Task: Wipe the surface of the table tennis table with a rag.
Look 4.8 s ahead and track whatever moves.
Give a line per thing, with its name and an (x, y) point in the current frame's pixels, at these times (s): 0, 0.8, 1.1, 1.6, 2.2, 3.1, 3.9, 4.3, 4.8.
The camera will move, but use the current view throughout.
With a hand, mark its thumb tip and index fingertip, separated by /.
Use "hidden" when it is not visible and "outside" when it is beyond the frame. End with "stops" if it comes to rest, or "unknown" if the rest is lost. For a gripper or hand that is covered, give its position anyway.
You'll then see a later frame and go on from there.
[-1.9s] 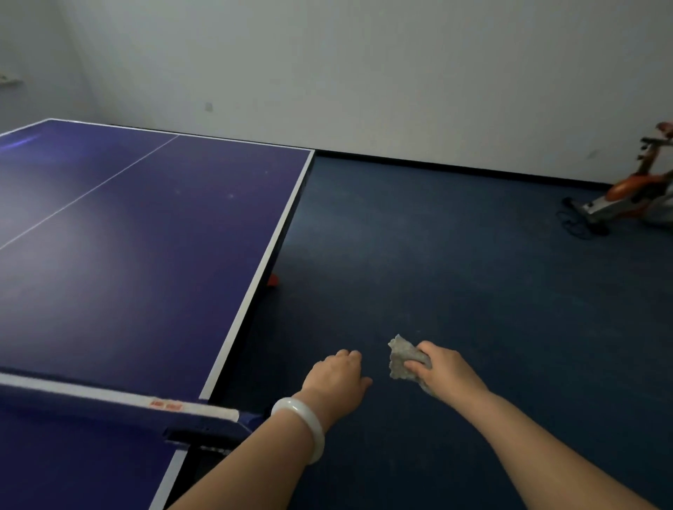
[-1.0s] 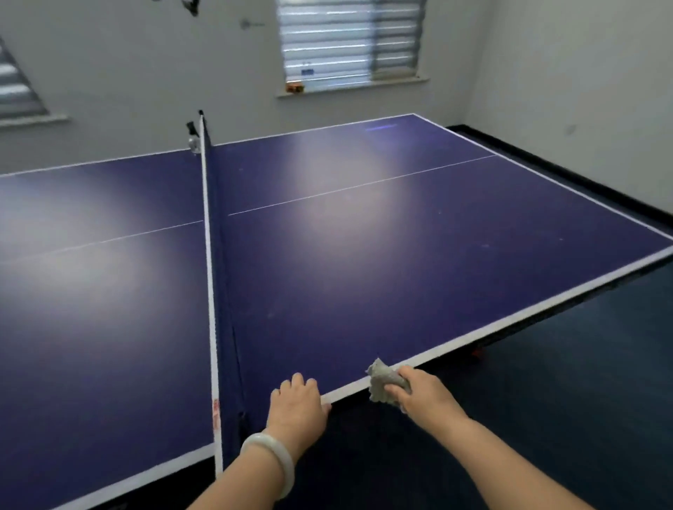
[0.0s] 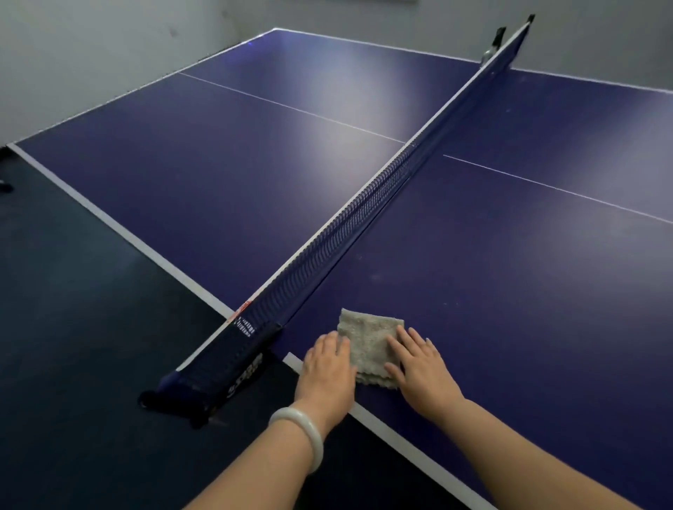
gray rag: (369, 346) (314, 350) (314, 353) (347, 287) (344, 331) (341, 324) (412, 333) (358, 268) (366, 280)
left hand: (354, 359)/(344, 328) (346, 350)/(322, 329) (344, 368)/(331, 338) (372, 296)/(371, 273) (373, 341)/(368, 312) (364, 328)/(355, 300) (438, 356)/(440, 325) (379, 273)/(375, 248) (384, 294)/(390, 269)
right hand: (386, 358)/(390, 327) (393, 336)/(401, 310) (392, 338)/(400, 313) (393, 338)/(400, 313) (392, 335)/(401, 309) (451, 340)/(466, 319) stops

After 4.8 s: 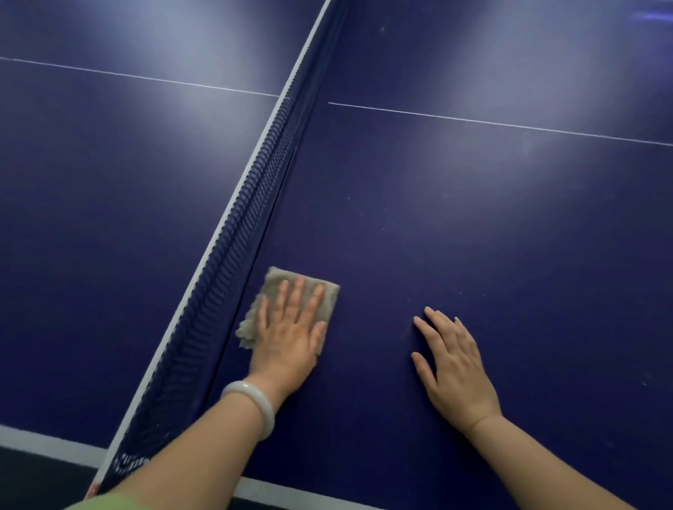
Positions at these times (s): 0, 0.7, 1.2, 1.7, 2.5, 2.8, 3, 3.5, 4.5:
gray rag: (288, 312) (424, 352) (435, 305) (443, 276) (427, 334) (365, 348) (466, 414) (449, 439) (451, 346)
left hand: (317, 323)/(313, 285) (448, 393)/(459, 353) (464, 327)/(462, 289) (473, 292)/(472, 258) (444, 367)/(459, 334) (397, 353)/(382, 317) (476, 419)/(495, 379) (329, 326)/(301, 295) (327, 327)/(301, 297)
right hand: (415, 353)/(418, 316) (520, 366)/(535, 342) (520, 366)/(536, 341) (516, 365)/(534, 341) (527, 367)/(536, 342) (520, 365)/(536, 342) (525, 365)/(533, 343) (428, 452)/(421, 402) (435, 356)/(438, 317)

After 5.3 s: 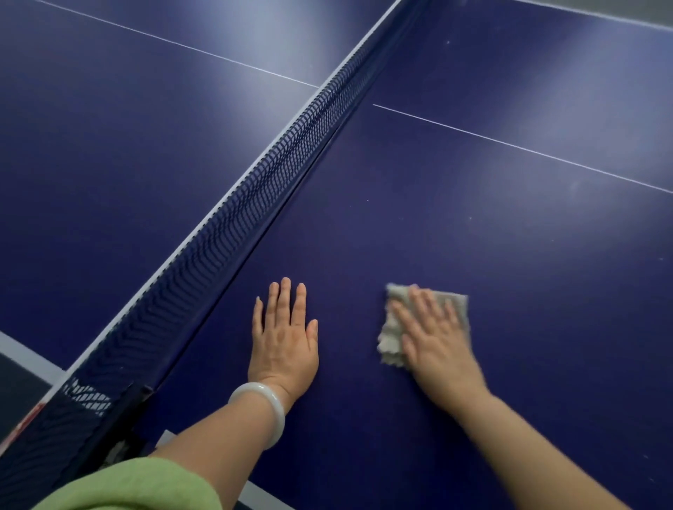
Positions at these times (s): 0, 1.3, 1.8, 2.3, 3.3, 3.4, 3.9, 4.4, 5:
gray rag: (424, 326) (444, 203) (410, 175) (410, 157) (463, 182) (411, 189) (440, 240) (510, 280) (602, 285)
left hand: (310, 320)/(295, 284) (325, 230)/(308, 217) (325, 231)/(307, 217) (323, 230)/(306, 216) (325, 230)/(307, 213) (325, 230)/(307, 213) (327, 230)/(309, 204) (326, 232)/(309, 207) (451, 244)/(423, 215)
right hand: (407, 334)/(400, 301) (425, 201)/(435, 186) (392, 176)/(401, 158) (394, 159)/(402, 141) (439, 176)/(459, 164) (391, 191)/(406, 171) (418, 245)/(434, 221) (483, 281)/(501, 257) (576, 279)/(591, 258)

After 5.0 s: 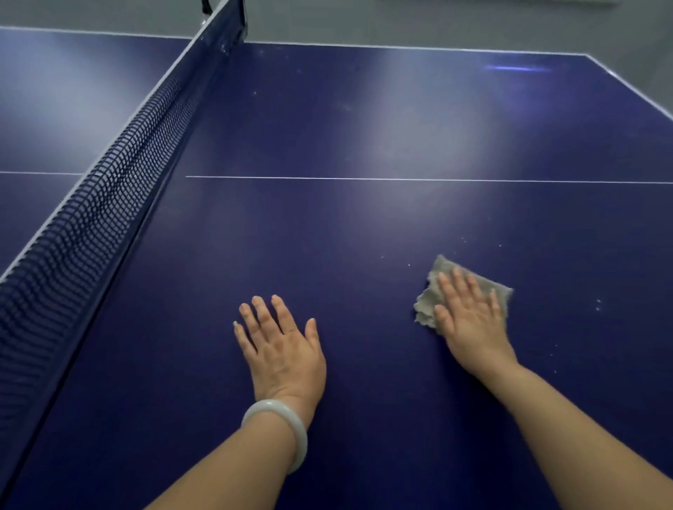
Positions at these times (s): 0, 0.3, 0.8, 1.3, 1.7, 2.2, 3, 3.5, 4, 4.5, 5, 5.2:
gray rag: (463, 298) (376, 290) (430, 236) (506, 217) (315, 238) (398, 238) (460, 398) (446, 505) outside outside outside outside
left hand: (307, 317)/(266, 293) (305, 320)/(269, 299) (305, 325)/(270, 312) (305, 326)/(267, 311) (304, 326)/(267, 311) (308, 322)/(269, 308) (308, 321)/(268, 299) (346, 426)/(327, 377) outside/(357, 445) outside/(362, 443) outside/(360, 444) outside/(397, 448)
right hand: (439, 302)/(445, 271) (356, 302)/(357, 265) (411, 238)/(422, 214) (483, 215)/(496, 199) (299, 247)/(295, 219) (380, 243)/(391, 216) (438, 417)/(433, 360) outside/(412, 458) outside outside outside outside

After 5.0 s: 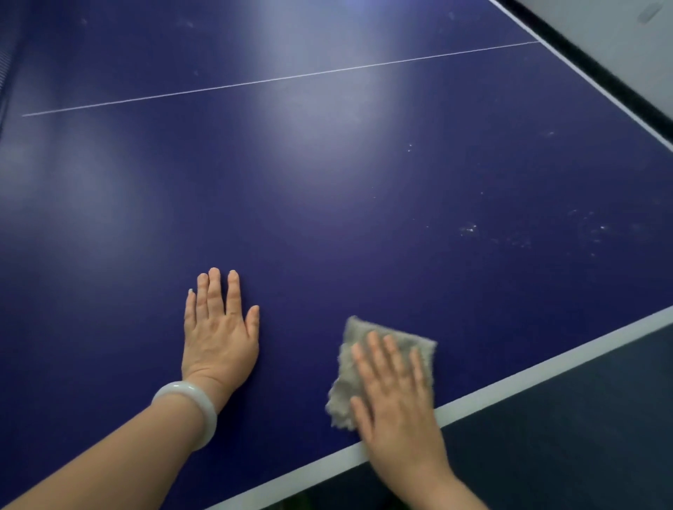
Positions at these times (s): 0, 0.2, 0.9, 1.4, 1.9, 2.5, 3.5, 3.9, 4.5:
gray rag: (383, 376) (434, 366) (575, 281) (536, 232) (483, 207) (473, 199) (408, 168) (445, 133) (409, 116)
left hand: (251, 305)/(225, 272) (271, 300)/(254, 267) (361, 263)/(317, 245) (360, 261)/(318, 241) (363, 259)/(319, 239) (361, 267)/(318, 259) (339, 195)/(306, 175) (326, 167)/(290, 153) (326, 177)/(293, 177)
right hand: (357, 394)/(364, 345) (410, 382)/(409, 337) (548, 276)/(564, 255) (511, 235)/(523, 213) (464, 214)/(463, 191) (450, 204)/(457, 182) (397, 179)/(387, 154) (425, 133)/(436, 117) (391, 121)/(401, 101)

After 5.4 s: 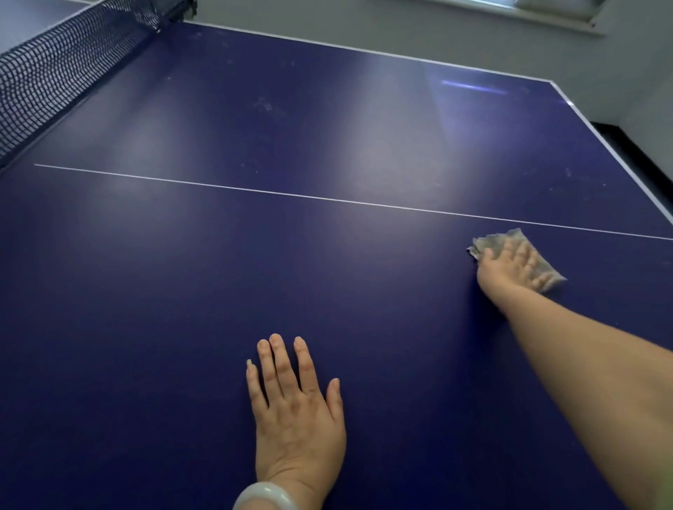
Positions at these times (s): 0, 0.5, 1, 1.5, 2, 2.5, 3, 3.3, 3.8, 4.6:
gray rag: (514, 261) (403, 254) (436, 387) (477, 465) (469, 467) (444, 449) outside outside outside outside
left hand: (329, 384)/(290, 349) (327, 385)/(288, 352) (331, 379)/(293, 337) (325, 382)/(296, 338) outside outside outside outside outside outside
right hand: (490, 250)/(513, 243) (384, 260)/(387, 232) (413, 406)/(411, 353) (447, 484)/(460, 414) (431, 475)/(453, 419) (400, 449)/(427, 404) outside outside outside outside

